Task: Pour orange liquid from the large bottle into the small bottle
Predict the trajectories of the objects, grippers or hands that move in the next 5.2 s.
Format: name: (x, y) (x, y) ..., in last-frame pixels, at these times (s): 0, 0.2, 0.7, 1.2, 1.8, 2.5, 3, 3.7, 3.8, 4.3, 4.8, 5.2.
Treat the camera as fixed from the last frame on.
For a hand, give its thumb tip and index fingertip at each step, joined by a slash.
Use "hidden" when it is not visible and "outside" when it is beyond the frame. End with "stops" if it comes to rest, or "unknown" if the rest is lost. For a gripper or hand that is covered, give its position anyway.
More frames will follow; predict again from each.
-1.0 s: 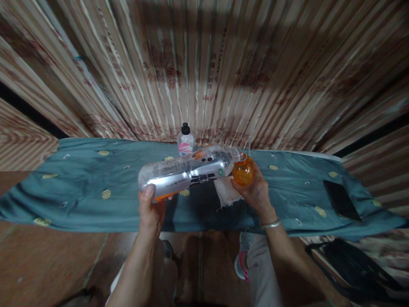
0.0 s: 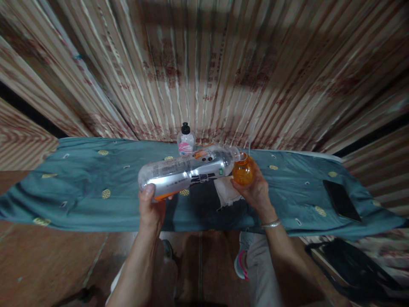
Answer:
left hand: (154, 182)/(154, 160) (153, 182)/(155, 160) (153, 182)/(153, 159) (154, 182)/(153, 159) (157, 180)/(158, 159) (158, 181)/(162, 164) (155, 181)/(161, 165) (161, 178)/(165, 161) stops

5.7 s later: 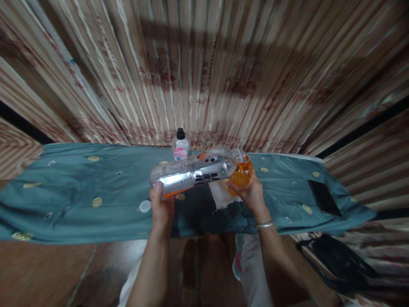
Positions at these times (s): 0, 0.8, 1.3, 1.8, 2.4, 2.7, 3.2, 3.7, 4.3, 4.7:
left hand: (159, 180)/(165, 166) (151, 184)/(158, 170) (149, 185)/(156, 170) (151, 184)/(157, 168) (149, 184)/(153, 167) (150, 184)/(151, 166) (149, 183)/(154, 168) (149, 183)/(154, 168) (144, 185)/(153, 168) (153, 184)/(156, 172)

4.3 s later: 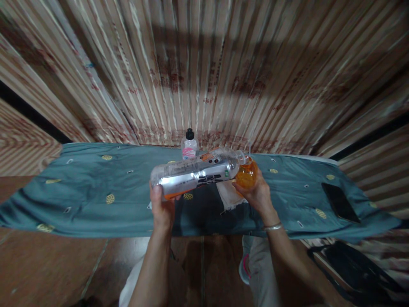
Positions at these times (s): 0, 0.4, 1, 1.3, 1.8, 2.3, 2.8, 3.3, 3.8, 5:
left hand: (156, 183)/(163, 167) (164, 182)/(167, 171) (167, 183)/(166, 173) (168, 184)/(167, 174) (168, 183)/(166, 176) (166, 183)/(166, 171) (164, 182)/(165, 169) (164, 183)/(164, 171) (163, 182)/(162, 168) (160, 184)/(162, 170)

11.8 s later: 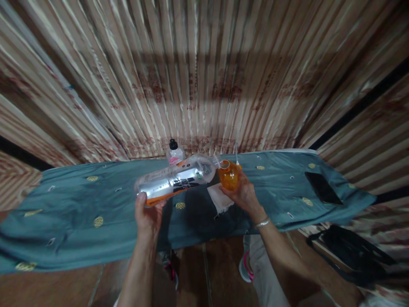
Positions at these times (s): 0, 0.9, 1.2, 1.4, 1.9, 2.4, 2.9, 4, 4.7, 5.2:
left hand: (145, 189)/(148, 178) (149, 181)/(151, 173) (146, 187)/(142, 174) stops

